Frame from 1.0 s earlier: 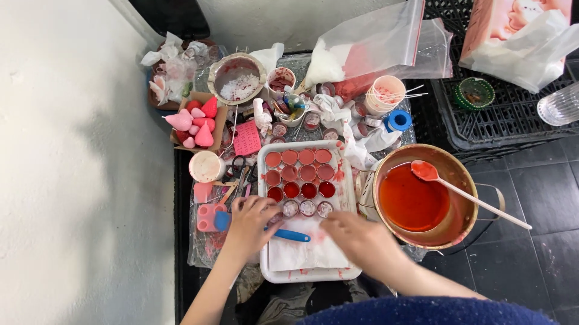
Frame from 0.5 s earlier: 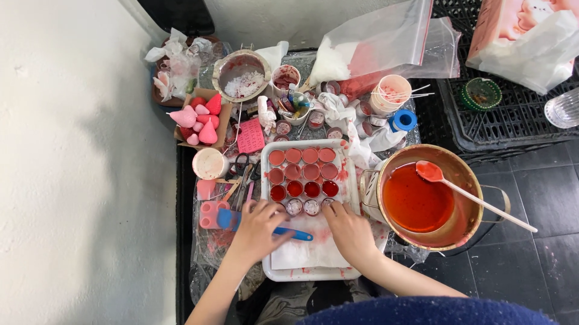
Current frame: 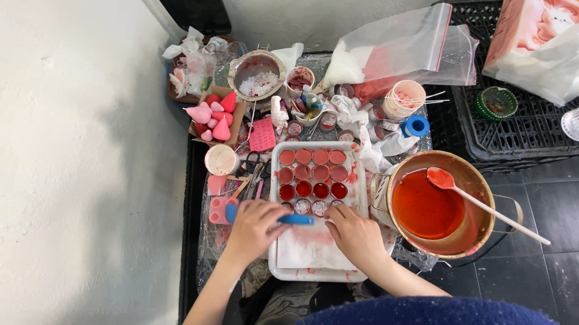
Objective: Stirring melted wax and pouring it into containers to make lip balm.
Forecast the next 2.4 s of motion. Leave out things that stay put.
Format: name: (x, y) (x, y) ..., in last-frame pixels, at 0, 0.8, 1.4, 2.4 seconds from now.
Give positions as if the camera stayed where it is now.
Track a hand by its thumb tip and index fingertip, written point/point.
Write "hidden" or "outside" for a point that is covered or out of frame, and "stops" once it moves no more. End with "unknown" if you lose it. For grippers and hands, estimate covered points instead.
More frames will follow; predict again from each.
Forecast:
blue silicone brush: (269, 217) (257, 165) stops
metal pot of red wax: (441, 204) (441, 204) (441, 204) (376, 194)
long white stirring spoon: (487, 208) (487, 208) (485, 210) (444, 213)
left hand: (290, 228)/(287, 213) (310, 157)/(297, 145) (379, 188)/(374, 177) (309, 190)/(315, 195)
right hand: (328, 224)/(329, 216) (349, 228)/(354, 203) (520, 230)/(526, 231) (505, 233)/(488, 228)

